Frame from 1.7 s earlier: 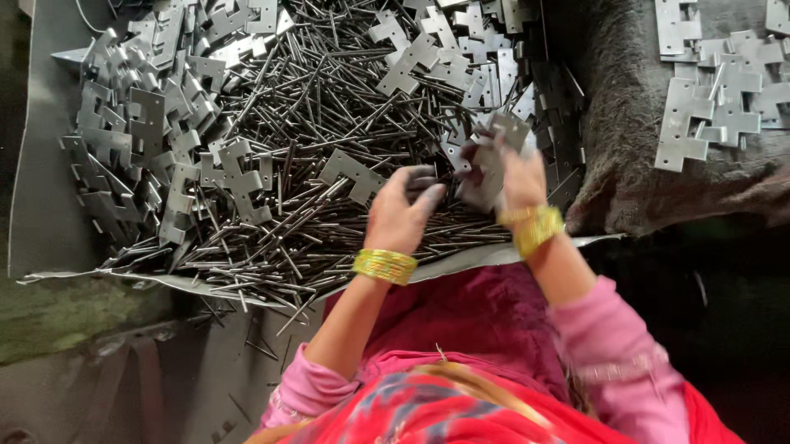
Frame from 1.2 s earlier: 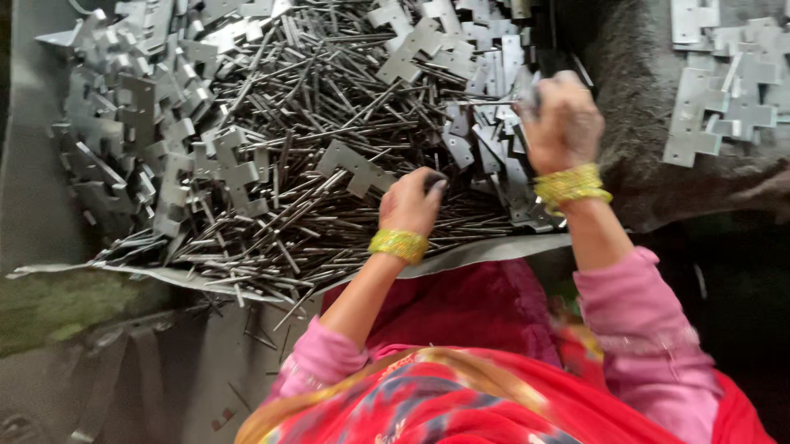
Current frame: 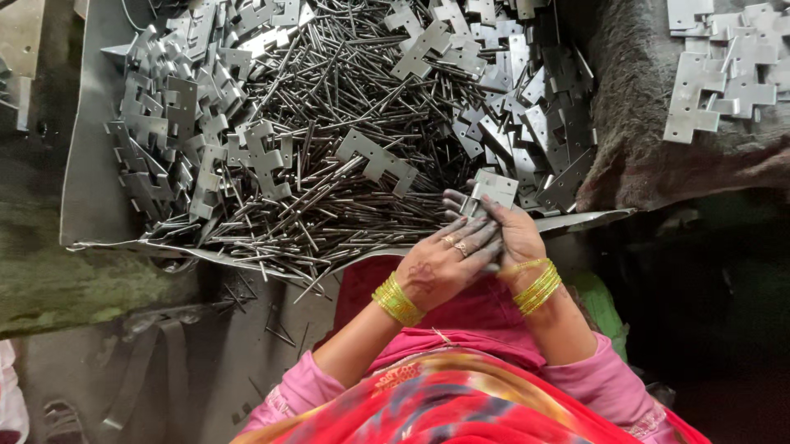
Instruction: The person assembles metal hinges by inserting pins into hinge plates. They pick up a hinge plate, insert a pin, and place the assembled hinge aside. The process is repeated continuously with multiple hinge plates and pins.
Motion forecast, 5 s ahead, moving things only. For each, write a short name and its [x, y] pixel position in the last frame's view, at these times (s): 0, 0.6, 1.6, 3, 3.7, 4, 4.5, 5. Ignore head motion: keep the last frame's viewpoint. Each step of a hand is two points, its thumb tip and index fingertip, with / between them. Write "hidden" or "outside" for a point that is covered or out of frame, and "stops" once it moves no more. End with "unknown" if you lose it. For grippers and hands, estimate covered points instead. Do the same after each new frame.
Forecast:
notched steel hinge plate: [489, 200] [467, 225] [487, 164] [514, 202] [496, 204] [449, 242] [665, 30] [677, 22]
notched steel hinge plate: [377, 162] [377, 162] [466, 186] [428, 68] [453, 61] stops
notched steel hinge plate: [265, 160] [265, 160] [265, 160] [265, 160] [265, 160] [265, 160] [265, 160] [278, 173]
left hand: [484, 266]/[495, 240] [446, 229]/[451, 214] [451, 168]/[452, 169] [421, 87]/[405, 84] [476, 212]/[462, 195] [432, 243]/[432, 228] [438, 233]/[430, 215] [325, 171]/[312, 167]
right hand: [487, 195]/[470, 186] [480, 240]/[469, 211] [488, 183]/[477, 172] [510, 181]/[499, 174] [493, 182]/[475, 178] [462, 227]/[463, 193] [656, 42]/[720, 20] unknown

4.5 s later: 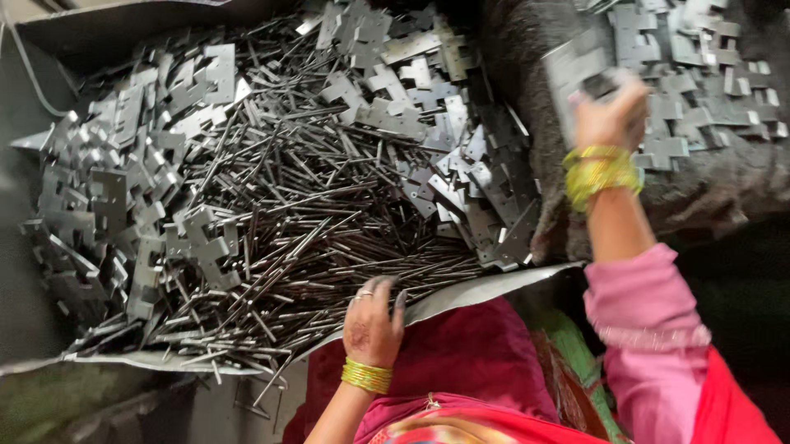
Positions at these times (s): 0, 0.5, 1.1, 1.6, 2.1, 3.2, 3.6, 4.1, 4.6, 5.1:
notched steel hinge plate: [578, 80] [585, 79] [597, 76] [597, 76] [597, 76] hidden hidden hidden hidden hidden
notched steel hinge plate: [210, 250] [240, 256] [295, 254] [376, 196] [390, 216] [553, 323] [503, 328] [381, 347] [294, 393] [455, 239]
notched steel hinge plate: hidden hidden hidden hidden hidden [486, 269] [441, 289] [351, 344] [279, 388] [465, 231]
notched steel hinge plate: hidden [205, 249] [205, 249] [205, 249] [205, 249] [205, 249] [205, 249] [205, 249] [205, 249] [186, 270]
left hand: [402, 290]/[392, 273] [282, 241]/[267, 238] [296, 265]/[297, 244] [352, 298]/[352, 284] [383, 263]/[381, 256] [453, 250]/[437, 249] [409, 265]/[408, 256] [382, 326]/[362, 307] [313, 336]/[314, 321] [202, 279]/[192, 268]

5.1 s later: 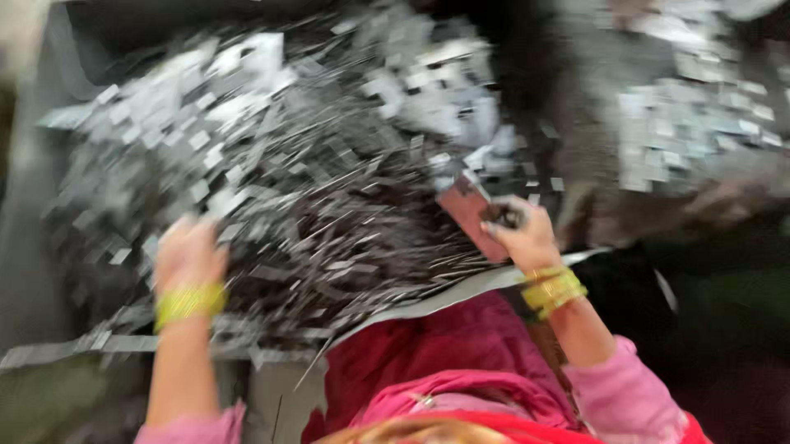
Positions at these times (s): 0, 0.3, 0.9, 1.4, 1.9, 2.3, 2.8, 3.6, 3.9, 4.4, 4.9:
notched steel hinge plate: [415, 112] [415, 112] [415, 112] [415, 112] [407, 93] [416, 134] [401, 274] [350, 308] [363, 297] [544, 110] [617, 71]
notched steel hinge plate: [472, 216] [630, 66] [618, 67] hidden hidden hidden hidden hidden hidden hidden hidden
notched steel hinge plate: [481, 207] [647, 62] [630, 66] hidden hidden hidden hidden hidden hidden hidden hidden
notched steel hinge plate: [209, 234] [196, 247] [426, 237] [433, 173] [556, 213] [462, 244] [418, 264] [353, 316] [362, 309] [531, 116] [610, 77]
notched steel hinge plate: hidden hidden hidden hidden hidden hidden hidden hidden hidden [150, 279] [291, 276]
left hand: [218, 250]/[210, 238] [209, 260]/[202, 238] [423, 268]/[406, 239] [386, 264]/[381, 252] [408, 102]/[407, 100] [404, 152]/[395, 142] [393, 268]/[391, 258] [344, 322]/[342, 305] [246, 267]/[236, 260] [162, 290]/[156, 300] [277, 287]/[272, 276]
right hand: [488, 226]/[491, 209] [612, 88]/[653, 75] [425, 225]/[411, 216] [433, 177]/[444, 166] [552, 205]/[548, 195] [457, 225]/[444, 222] [419, 241]/[407, 240] [363, 294]/[357, 258] [392, 307]/[384, 293] [547, 142]/[566, 128] [520, 128]/[539, 120]

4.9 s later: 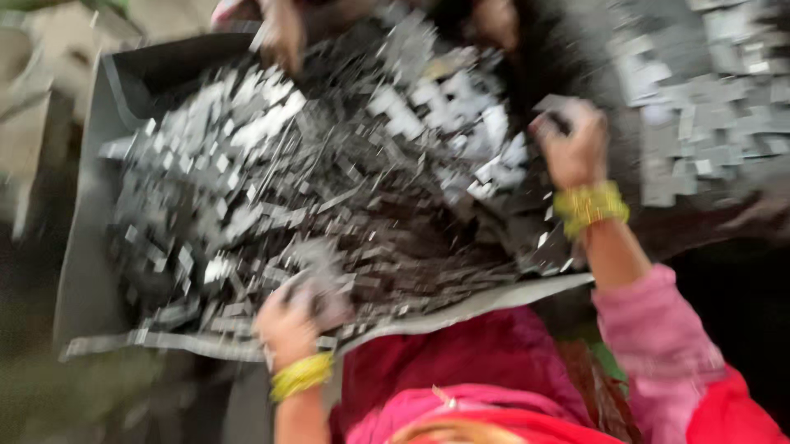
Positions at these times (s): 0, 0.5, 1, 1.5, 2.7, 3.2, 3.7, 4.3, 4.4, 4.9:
notched steel hinge plate: [318, 281] [443, 180] [539, 181] [649, 308] [430, 309] [359, 346] [562, 217] [678, 96] stops
notched steel hinge plate: hidden hidden hidden hidden hidden hidden [230, 217] [395, 272] [449, 265] [494, 163]
left hand: [306, 291]/[301, 281] [389, 303]/[387, 294] [443, 266]/[441, 260] [523, 236]/[492, 211] [419, 309]/[404, 291] [320, 302]/[324, 286] [246, 241]/[237, 243] [357, 300]/[352, 285] [412, 292]/[407, 275] [424, 298]/[426, 290]
right hand: [542, 133]/[562, 125] [437, 191]/[444, 187] [521, 187]/[536, 182] [646, 279]/[630, 270] [437, 278]/[426, 268] [401, 335]/[392, 318] [567, 230]/[577, 215] [586, 134]/[599, 117] [516, 216]/[505, 196] [495, 178]/[507, 175]

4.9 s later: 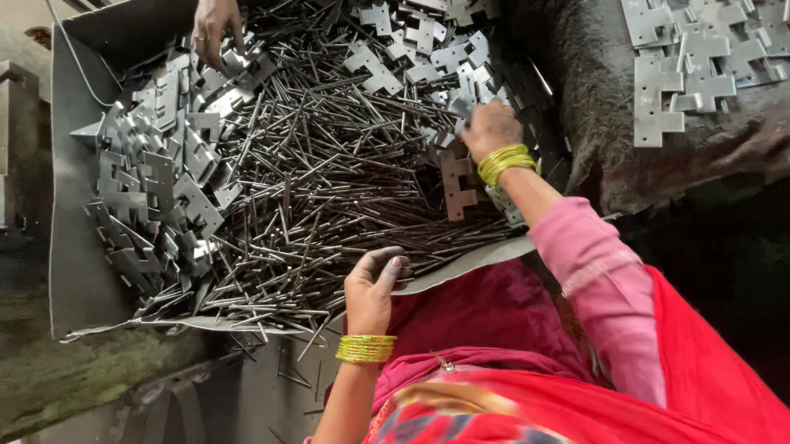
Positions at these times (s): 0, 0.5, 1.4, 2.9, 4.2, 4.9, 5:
notched steel hinge plate: [463, 113] [516, 112] [492, 213] outside outside stops
notched steel hinge plate: [457, 185] [445, 153] [435, 171] outside outside stops
notched steel hinge plate: hidden hidden hidden [182, 214] [601, 118] [464, 213] [445, 222]
notched steel hinge plate: hidden hidden hidden hidden [423, 151] [413, 182] [414, 210]
left hand: [397, 258]/[400, 250] [452, 192]/[440, 171] [417, 191]/[416, 179] [196, 232]/[188, 229] [431, 175]/[429, 170] [407, 186]/[401, 175] [409, 210]/[403, 197]
right hand: [465, 129]/[478, 124] [509, 130]/[529, 125] [500, 184]/[479, 181] [632, 0]/outside [558, 119]/[561, 110] [468, 191]/[451, 188] [455, 188]/[436, 190]

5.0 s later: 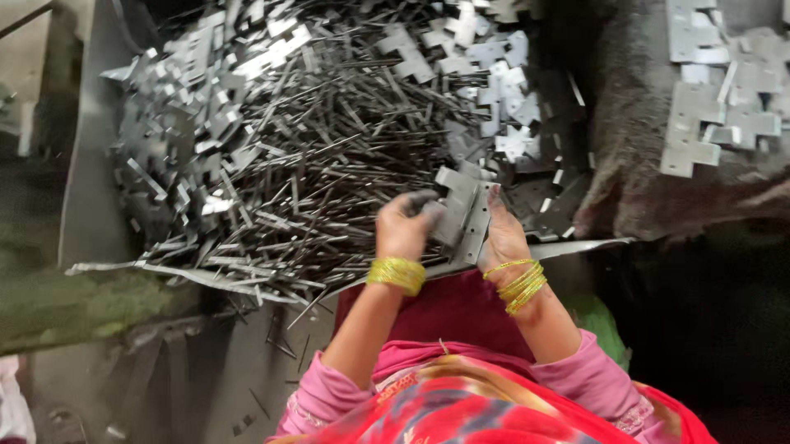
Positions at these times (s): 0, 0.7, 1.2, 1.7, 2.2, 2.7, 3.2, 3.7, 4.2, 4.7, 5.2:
notched steel hinge plate: [475, 224] [356, 275] [474, 218] [732, 71] [777, 70] [687, 61] [687, 61] [687, 61] [687, 61] [687, 61] hidden
notched steel hinge plate: [452, 206] [349, 268] [484, 208] [762, 67] outside [763, 65] [710, 59] [710, 59] [710, 59] [710, 59] hidden
notched steel hinge plate: hidden hidden hidden [177, 276] [258, 219] [325, 168] [466, 170] [494, 153] [619, 247] [547, 247] [483, 249]
notched steel hinge plate: hidden hidden hidden hidden hidden hidden hidden hidden [479, 154] [472, 173] [366, 234]
thin steel hinge pin: hidden hidden hidden hidden hidden hidden hidden [458, 159] [591, 261] [530, 260] [470, 269]
left hand: [440, 206]/[437, 192] [331, 253]/[334, 240] [201, 203]/[195, 211] [184, 248]/[175, 252] [250, 223]/[242, 212] [320, 190]/[311, 163] [380, 216]/[371, 194] [447, 199]/[443, 192] [536, 167]/[515, 149] [461, 175]/[450, 169] [353, 221]/[344, 211]
right hand: [490, 193]/[469, 191] [398, 270]/[387, 254] [491, 230]/[497, 210] [726, 98]/[775, 84] [766, 107]/outside [548, 135]/[550, 107] [442, 178]/[438, 172] [489, 161]/[500, 159] [634, 220]/[622, 209] [543, 235]/[537, 219] [478, 238]/[474, 222]

